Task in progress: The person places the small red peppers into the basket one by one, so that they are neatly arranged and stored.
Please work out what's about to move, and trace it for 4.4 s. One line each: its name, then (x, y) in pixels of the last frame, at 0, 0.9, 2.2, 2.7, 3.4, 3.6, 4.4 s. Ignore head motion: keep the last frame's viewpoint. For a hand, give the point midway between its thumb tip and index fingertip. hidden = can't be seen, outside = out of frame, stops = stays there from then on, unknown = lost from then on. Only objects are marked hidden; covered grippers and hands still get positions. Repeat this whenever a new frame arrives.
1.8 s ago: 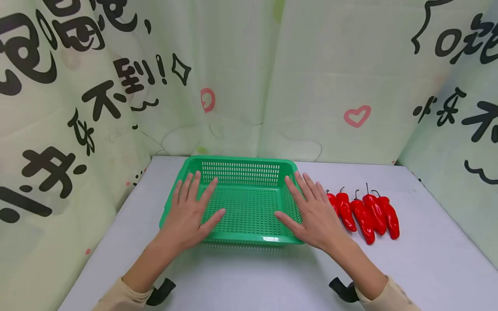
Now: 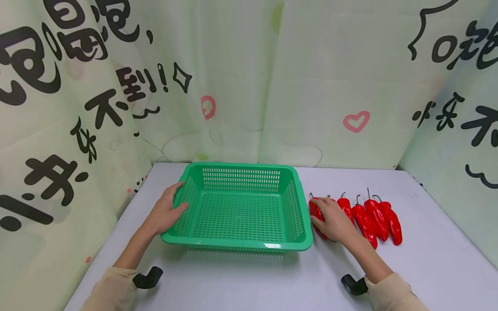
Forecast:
small red pepper: (317, 214) (316, 217) (321, 193) (304, 179) (272, 178) (262, 178) (228, 191)
right hand: (316, 210) (315, 212) (323, 187) (307, 173) (275, 172) (265, 172) (230, 182)

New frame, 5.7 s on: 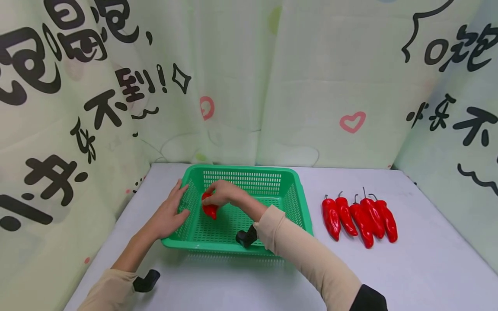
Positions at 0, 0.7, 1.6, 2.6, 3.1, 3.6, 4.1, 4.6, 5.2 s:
small red pepper: (209, 206) (198, 223) stops
right hand: (212, 199) (210, 198) (229, 183) (271, 183) (294, 187) (311, 190) (324, 194) (331, 202) (332, 210)

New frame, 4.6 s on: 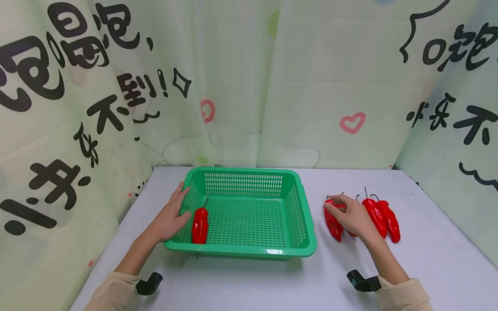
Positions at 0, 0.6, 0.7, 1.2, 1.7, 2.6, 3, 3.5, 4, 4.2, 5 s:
small red pepper: (333, 220) (332, 219) (330, 219) (327, 218) (328, 218) (323, 192) (314, 186) (301, 183) (286, 178) (280, 177) (256, 184)
right hand: (333, 202) (334, 211) (333, 212) (331, 214) (332, 212) (329, 188) (321, 181) (309, 178) (293, 174) (288, 173) (262, 177)

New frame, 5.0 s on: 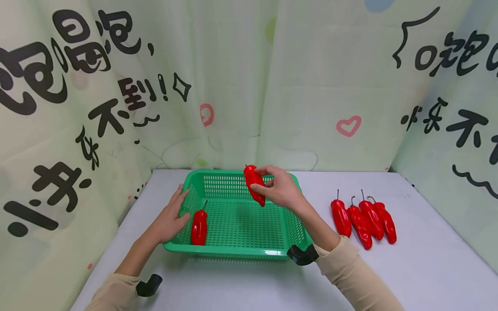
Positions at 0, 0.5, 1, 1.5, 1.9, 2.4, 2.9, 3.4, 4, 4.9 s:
small red pepper: (254, 185) (239, 190) (227, 200) (223, 209) (219, 213) (213, 229) stops
right hand: (260, 179) (244, 185) (231, 195) (225, 204) (222, 206) (218, 208) (218, 204) (226, 197) (243, 195) (270, 198)

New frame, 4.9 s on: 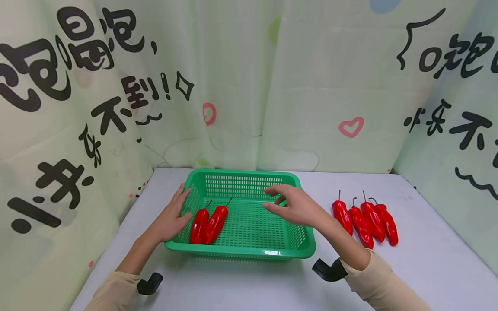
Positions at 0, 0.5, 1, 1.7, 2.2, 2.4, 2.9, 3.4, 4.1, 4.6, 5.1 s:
small red pepper: (342, 218) (342, 218) (342, 218) (342, 218) (342, 218) (342, 218) (342, 221) (341, 220) (337, 220) (337, 216) (334, 208)
right hand: (271, 199) (292, 197) (311, 198) (329, 202) (337, 206) (340, 208) (342, 210) (343, 213) (338, 214) (338, 210) (335, 201)

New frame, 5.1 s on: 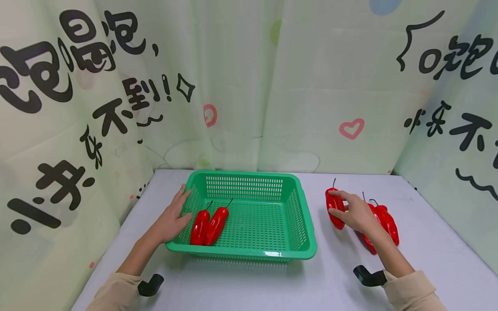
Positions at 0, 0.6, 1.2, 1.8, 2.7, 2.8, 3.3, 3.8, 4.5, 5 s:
small red pepper: (335, 208) (323, 198) (312, 192) (297, 188) (276, 189) (274, 189) (265, 196) (257, 205) (249, 211) (241, 215)
right hand: (336, 203) (325, 192) (314, 185) (299, 182) (278, 183) (276, 183) (267, 189) (259, 200) (250, 207) (242, 213)

